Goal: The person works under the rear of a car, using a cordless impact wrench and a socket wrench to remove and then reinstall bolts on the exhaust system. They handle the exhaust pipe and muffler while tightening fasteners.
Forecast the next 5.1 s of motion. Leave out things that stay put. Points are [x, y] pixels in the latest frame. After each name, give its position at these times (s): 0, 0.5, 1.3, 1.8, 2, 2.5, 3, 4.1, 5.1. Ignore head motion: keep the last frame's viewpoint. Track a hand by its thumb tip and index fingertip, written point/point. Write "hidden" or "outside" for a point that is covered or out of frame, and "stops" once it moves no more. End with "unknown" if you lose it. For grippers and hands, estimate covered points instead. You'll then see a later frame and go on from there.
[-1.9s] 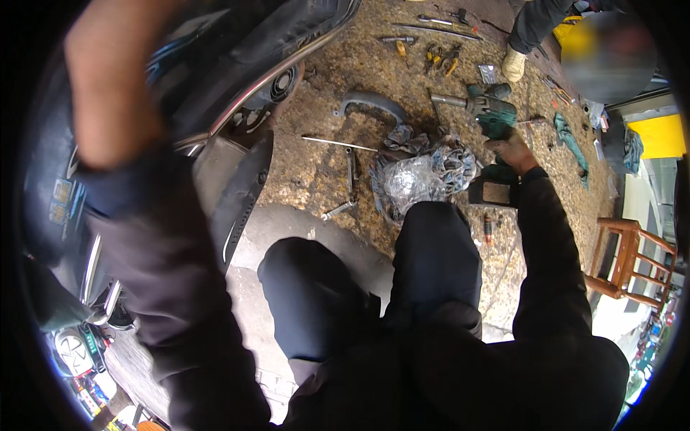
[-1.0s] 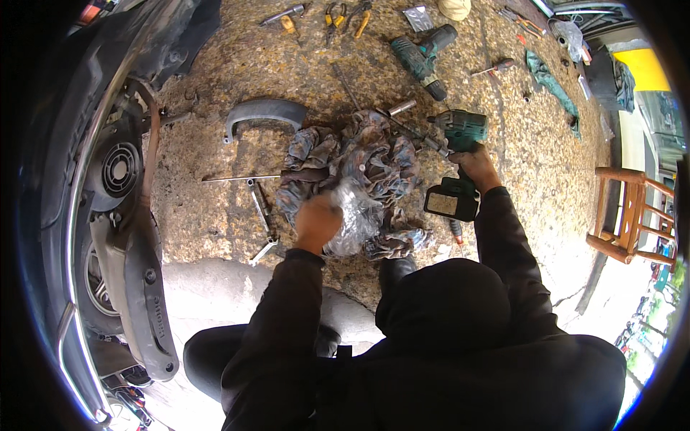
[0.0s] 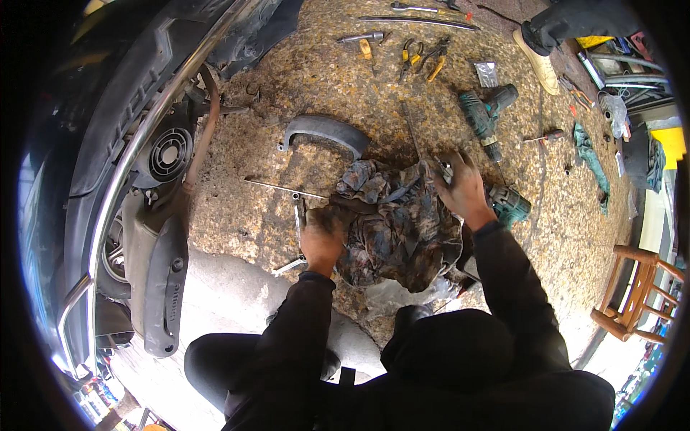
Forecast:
dirty patterned rag: [399, 224] [403, 223] [406, 223] [394, 236] [399, 225] [392, 220] [400, 235] [559, 296] [530, 280]
clear crumpled plastic bag: [410, 293] [410, 293] [410, 293] [410, 293] [410, 293] [410, 293] hidden [360, 232] [360, 243]
short dark socket extension: [361, 38] [381, 39] [398, 79] hidden hidden hidden hidden [370, 164] [397, 195]
left hand: [340, 215]/[327, 209] [374, 211]/[366, 217] [377, 215]/[375, 217] [374, 205]/[373, 200] [379, 222]/[382, 216] [353, 235]/[354, 230] [354, 225]/[369, 228] [359, 209]/[345, 195] [371, 159]/[380, 159]
right hand: [438, 174]/[445, 156] [382, 59]/[388, 45] [406, 99]/[414, 99] [413, 228]/[412, 211] [394, 275]/[393, 251] [398, 260]/[407, 237] [387, 273]/[384, 250] [574, 326]/[586, 310] [419, 226]/[425, 234]

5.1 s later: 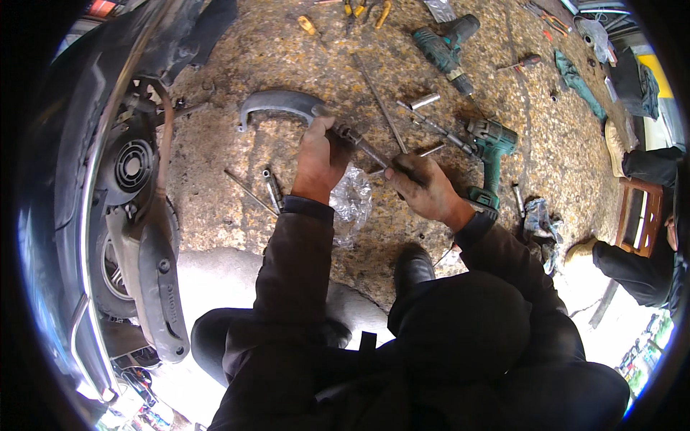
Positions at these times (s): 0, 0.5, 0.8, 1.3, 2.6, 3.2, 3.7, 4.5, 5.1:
green cordless impact wrench: [492, 153] [492, 153] [497, 145] [379, 170] [228, 221] [271, 174] [219, 227] [208, 235] [207, 248]
short dark socket extension: [364, 148] [340, 163] [303, 169] [215, 168] [163, 173] [171, 159] [153, 187] [139, 201] [140, 207]
left hand: [326, 116]/[336, 115] [311, 142]/[318, 145] [260, 156]/[265, 157] [159, 184]/[164, 190] [155, 197]/[166, 191] [148, 202]/[157, 194] [144, 206]/[149, 195] [140, 205]/[146, 209] [138, 204]/[149, 204]
right hand: [387, 174]/[399, 182] [409, 148]/[407, 145] [490, 147]/[491, 147] [380, 189]/[378, 180] [248, 227]/[238, 221] [286, 196]/[273, 186] [229, 243]/[224, 235] [221, 248]/[210, 232] [218, 255]/[210, 234]

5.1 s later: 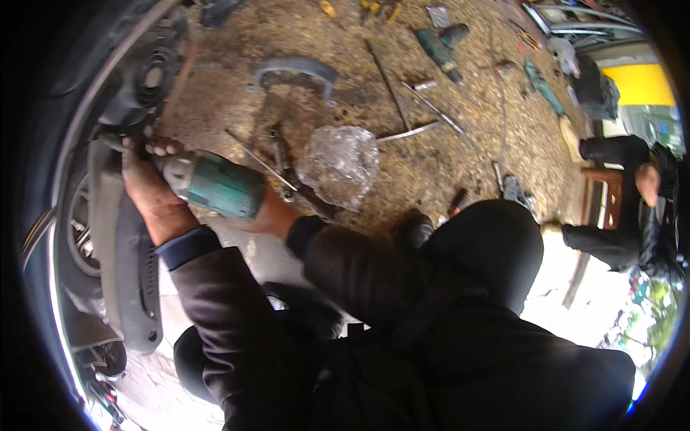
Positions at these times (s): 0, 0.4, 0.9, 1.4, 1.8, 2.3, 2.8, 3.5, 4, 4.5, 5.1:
green cordless impact wrench: [216, 185] [249, 162] [316, 165] [263, 149] [267, 147] [270, 141] [268, 143] [252, 151] [246, 138] [239, 145] [240, 146]
short dark socket extension: [129, 147] [134, 140] [226, 135] [196, 125] [199, 126] [193, 123] [193, 119] hidden hidden hidden hidden
left hand: [136, 131]/[152, 129] [143, 127]/[162, 124] [244, 124]/[250, 129] [212, 115]/[218, 114] [207, 114]/[213, 116] [207, 113]/[214, 110] [222, 113]/[224, 107] [207, 114]/[216, 111] [235, 101]/[234, 100] [206, 131]/[200, 122] [181, 108]/[188, 112]
right hand: [219, 205]/[214, 178] [235, 188]/[233, 167] [311, 204]/[305, 197] [253, 175]/[249, 172] [258, 179]/[252, 176] [265, 182]/[259, 180] [253, 179]/[251, 180] [234, 183]/[233, 187] [240, 162]/[237, 167] [226, 168]/[223, 168] [222, 178]/[220, 170]

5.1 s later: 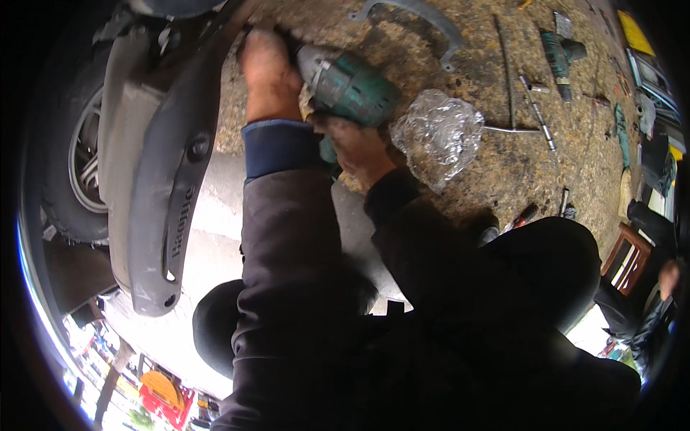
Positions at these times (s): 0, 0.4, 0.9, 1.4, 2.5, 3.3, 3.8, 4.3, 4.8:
green cordless impact wrench: [350, 88] [351, 91] [443, 45] [538, 191] [534, 196] hidden hidden hidden hidden
clear crumpled plastic bag: [439, 136] [439, 136] [439, 136] [439, 136] [439, 136] [462, 156] [474, 185] stops
short dark socket extension: hidden [267, 37] [345, 64] [473, 128] [492, 194] stops
long thin socket extension: [538, 113] [538, 113] [538, 113] [538, 113] [532, 127] [394, 133] [384, 143] [384, 157] [434, 128]
L-shaped socket wrench: hidden hidden [379, 104] [379, 104] [379, 104] [379, 104] [377, 119] [403, 104] [403, 104]
left hand: [271, 18]/[282, 26] [263, 26]/[262, 21] [329, 41]/[337, 33] [462, 130]/[458, 126] [491, 157]/[481, 152] [400, 129]/[409, 127] [385, 141]/[395, 139] [383, 149]/[396, 153] [438, 145]/[442, 153]
right hand: [311, 120]/[310, 109] [321, 125]/[320, 106] [442, 92]/[442, 83] [527, 199]/[519, 185] [535, 154]/[537, 147] [430, 123]/[419, 112] [384, 118]/[379, 104] [423, 101]/[423, 97] [444, 65]/[441, 73]

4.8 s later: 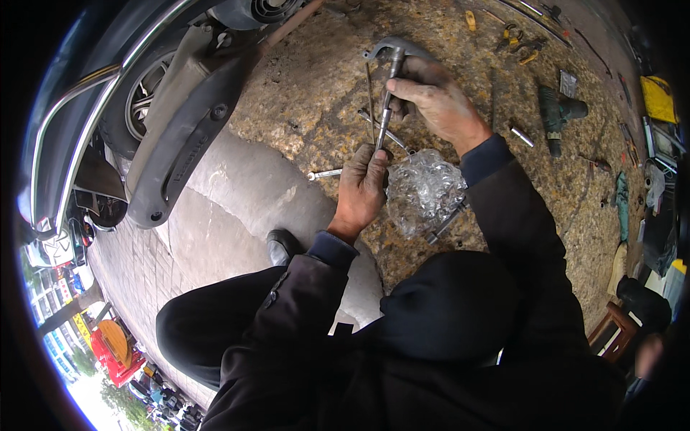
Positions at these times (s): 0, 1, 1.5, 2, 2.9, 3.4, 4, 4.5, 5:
green cordless impact wrench: hidden [513, 231] [467, 198] [408, 169] [380, 123] [363, 124] [418, 148] [542, 242] [524, 233]
long thin socket extension: [381, 138] [318, 93] [295, 74] [293, 61] [261, 33] [264, 39] [286, 56] [525, 162] [505, 146]
silver open-end spanner: [326, 173] [326, 173] [326, 173] [326, 173] [326, 173] [326, 173] [326, 173] [322, 178] [301, 142]
left hand: [382, 152]/[389, 164] [312, 87]/[330, 89] [268, 55]/[276, 58] [247, 22]/[249, 31] outside/[230, 3] [232, 4]/[233, 10] [261, 20]/[269, 24] [351, 146]/[348, 140] [343, 176]/[333, 169]
right hand: [385, 83]/[387, 91] [513, 251]/[516, 235] [434, 218]/[437, 197] [369, 192]/[364, 171] [346, 150]/[346, 124] [320, 165]/[335, 114] [389, 179]/[391, 149] [531, 247]/[525, 229] [529, 225]/[536, 219]

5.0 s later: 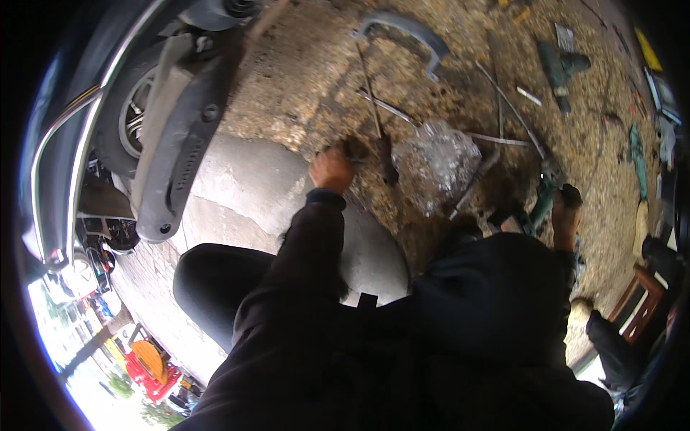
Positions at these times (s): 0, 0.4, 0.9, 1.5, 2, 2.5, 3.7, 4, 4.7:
silver open-end spanner: [291, 135] [234, 91] [108, 167] [139, 125] hidden hidden hidden hidden hidden
left hand: [352, 160]/[340, 155] [281, 66]/[278, 57] [178, 86]/[180, 84] [148, 95]/[157, 93] [144, 104]/[151, 100] [144, 100]/[154, 96] [148, 99]/[157, 94] [143, 96]/[156, 89] [125, 142]/[130, 133]
right hand: [549, 188]/[555, 182] [318, 103]/[319, 75] [185, 83]/[185, 75] [181, 26]/[189, 34] outside outside outside outside [189, 20]/[200, 3]

